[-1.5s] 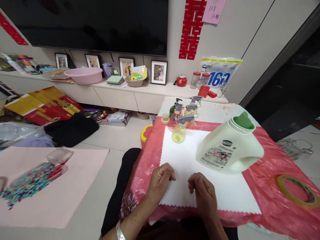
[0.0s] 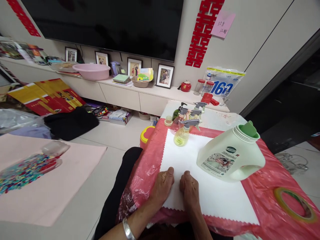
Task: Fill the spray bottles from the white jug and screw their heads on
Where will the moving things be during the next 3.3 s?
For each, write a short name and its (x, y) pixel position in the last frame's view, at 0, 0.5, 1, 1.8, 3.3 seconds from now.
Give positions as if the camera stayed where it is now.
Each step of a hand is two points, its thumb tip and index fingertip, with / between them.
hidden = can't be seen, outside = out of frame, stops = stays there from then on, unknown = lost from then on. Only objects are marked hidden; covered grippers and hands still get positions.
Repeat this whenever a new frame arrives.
left hand: (173, 166)/(169, 185) (173, 166)/(170, 185) (174, 167)/(170, 186) (174, 167)/(171, 186) (186, 142)/(182, 132)

